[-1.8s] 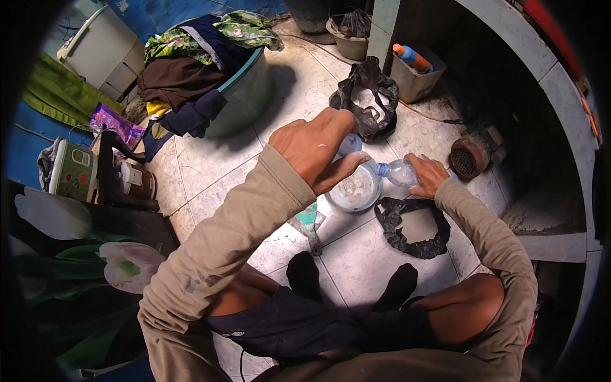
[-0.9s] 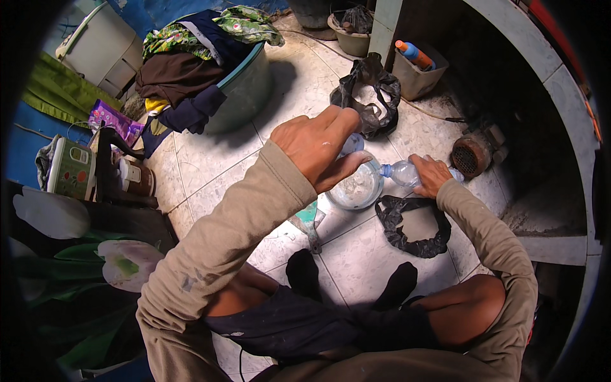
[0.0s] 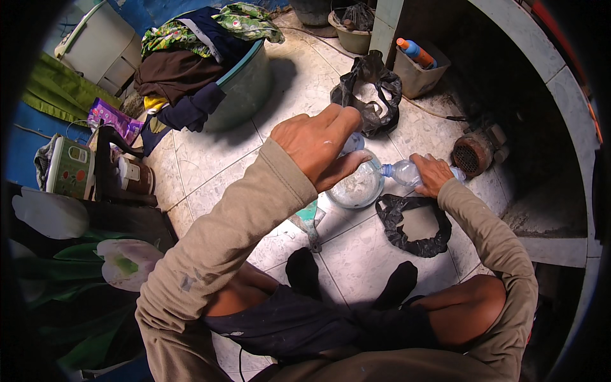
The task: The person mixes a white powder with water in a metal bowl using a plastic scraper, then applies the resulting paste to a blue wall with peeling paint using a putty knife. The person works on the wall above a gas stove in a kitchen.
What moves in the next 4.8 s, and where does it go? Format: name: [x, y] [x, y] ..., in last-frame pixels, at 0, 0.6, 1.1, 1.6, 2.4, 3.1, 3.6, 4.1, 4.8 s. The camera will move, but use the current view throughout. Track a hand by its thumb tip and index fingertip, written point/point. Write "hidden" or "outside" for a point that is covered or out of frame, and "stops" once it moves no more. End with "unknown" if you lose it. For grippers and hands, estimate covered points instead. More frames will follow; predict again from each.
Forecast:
clear plastic water bottle: [413, 173] [413, 173] [400, 163] [400, 167] [396, 173] [405, 195] [405, 200] [423, 145] [428, 151]
blue bottle cap: [353, 142] [351, 143] [359, 136] [372, 145] [369, 146] [382, 154] [382, 165] [432, 116] [444, 134]
left hand: [355, 154]/[350, 130] [355, 155]/[348, 130] [370, 148]/[357, 125] [380, 159]/[376, 136] [388, 163]/[355, 141] [381, 172]/[391, 144] [381, 183]/[379, 155] [354, 166]/[369, 131] [303, 180]/[296, 184]
right hand: [419, 187]/[417, 164] [418, 188]/[416, 164] [400, 186]/[401, 144] [396, 191]/[400, 144] [396, 198]/[398, 151] [404, 217]/[388, 170] [404, 224]/[385, 180] [414, 153]/[425, 122] [429, 164]/[441, 143]

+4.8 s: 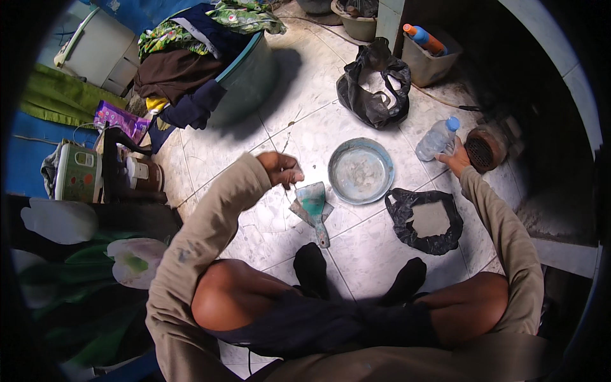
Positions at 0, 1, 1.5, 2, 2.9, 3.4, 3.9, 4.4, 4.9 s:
teal plastic scraper: [313, 205] [349, 224] [476, 225] [481, 225] [493, 208] [487, 220] [443, 229] [436, 224] [430, 220]
left hand: [303, 178]/[297, 181] [352, 254]/[340, 244] [355, 221]/[354, 215] [404, 206]/[394, 197] [395, 206]/[388, 200] [399, 200]/[390, 197] [401, 209]/[395, 202] [403, 206]/[398, 200] [394, 199]/[390, 195]
right hand: [437, 156]/[450, 132] [349, 242]/[344, 230] [462, 233]/[471, 227] [457, 230]/[464, 225] [458, 218]/[466, 205] [474, 236]/[485, 223] [435, 248]/[445, 227] [428, 241]/[438, 220] [421, 234]/[429, 214]

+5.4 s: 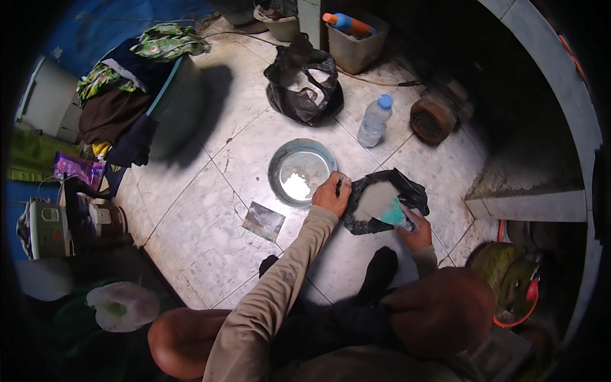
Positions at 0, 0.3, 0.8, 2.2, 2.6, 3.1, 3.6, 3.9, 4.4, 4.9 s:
teal plastic scraper: [392, 213] [398, 213] [400, 212] [329, 181] [326, 179] [335, 175] [349, 171] [404, 201] [395, 205] [379, 207]
left hand: [347, 182]/[343, 180] [268, 166]/[266, 158] [274, 175]/[274, 171] [184, 163]/[184, 161] [189, 160]/[188, 160] [190, 162]/[191, 159] [200, 171]/[199, 168] [281, 192]/[271, 190] [357, 229]/[338, 219] [355, 227]/[350, 215]
right hand: [398, 228]/[402, 205] [404, 229]/[408, 205] [408, 228]/[411, 205] [338, 191]/[335, 169] [338, 190]/[334, 168] [353, 180]/[348, 170] [375, 184]/[365, 157] [421, 216]/[419, 193] [405, 214]/[407, 204] [384, 221]/[387, 200]

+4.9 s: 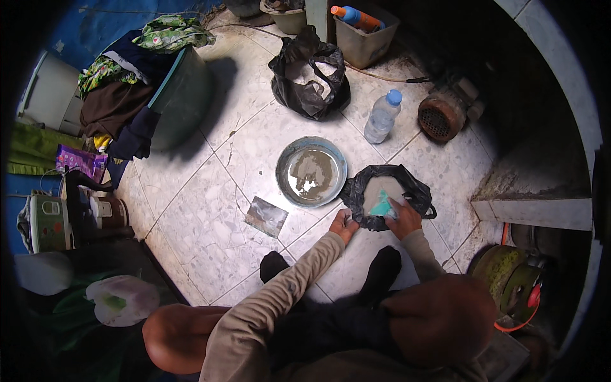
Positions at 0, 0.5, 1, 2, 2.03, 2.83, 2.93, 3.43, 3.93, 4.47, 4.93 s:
teal plastic scraper: [383, 205] [398, 210] [400, 208] [329, 174] [327, 173] [312, 157] [310, 165] [307, 177] [323, 169] [300, 161] [303, 175]
left hand: [358, 225]/[354, 212] [326, 254]/[331, 242] [254, 256]/[259, 255] [306, 274]/[301, 272] [306, 274]/[301, 272] [307, 272]/[304, 268] stops
right hand: [388, 219]/[391, 198] [403, 225]/[408, 204] [408, 224]/[412, 202] [340, 185]/[336, 164] [338, 184]/[334, 164] [346, 156]/[327, 150] [341, 159]/[322, 156] [322, 173]/[317, 175] [348, 161]/[338, 160] [318, 156]/[317, 155] [324, 177]/[323, 173]

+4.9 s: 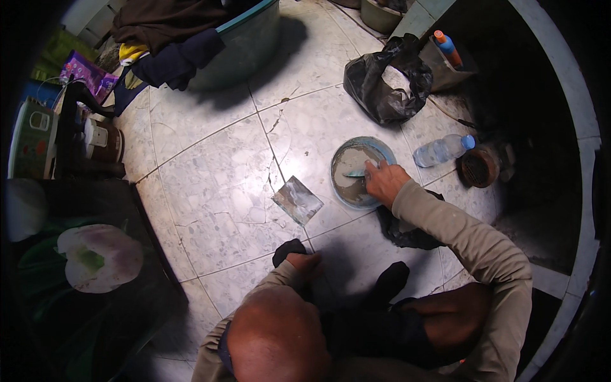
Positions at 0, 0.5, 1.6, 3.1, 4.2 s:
teal plastic scraper: [357, 173] [371, 175] [387, 171] [439, 227] [411, 219]
left hand: [320, 268]/[317, 262] [320, 267]/[318, 260] [328, 193]/[323, 184] [330, 199]/[319, 182] [331, 196]/[316, 183]
right hand: [379, 184]/[377, 178] [394, 190]/[390, 181] [410, 186]/[402, 172] [451, 251]/[451, 240] [417, 240]/[416, 235]

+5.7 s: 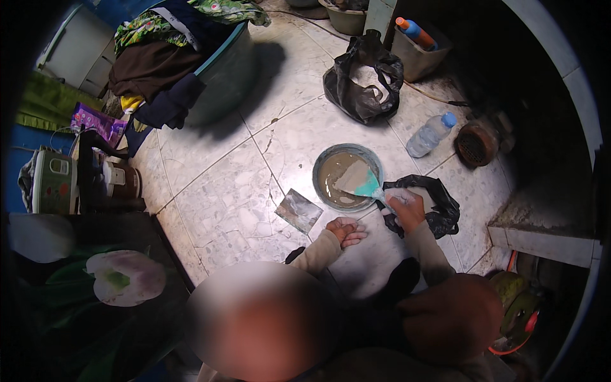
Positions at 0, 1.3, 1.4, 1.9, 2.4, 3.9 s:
teal plastic scraper: [366, 184] [397, 180] [397, 180] [400, 183] [400, 185] [396, 163]
left hand: [355, 224]/[356, 222] [318, 205]/[323, 197] [317, 203]/[321, 196] [317, 200]/[322, 193] [322, 198]/[320, 183] [309, 202]/[308, 196]
right hand: [387, 197]/[385, 194] [415, 212]/[411, 196] [415, 214]/[411, 198] [420, 217]/[414, 201] [417, 219]/[413, 203] [406, 204]/[416, 179]

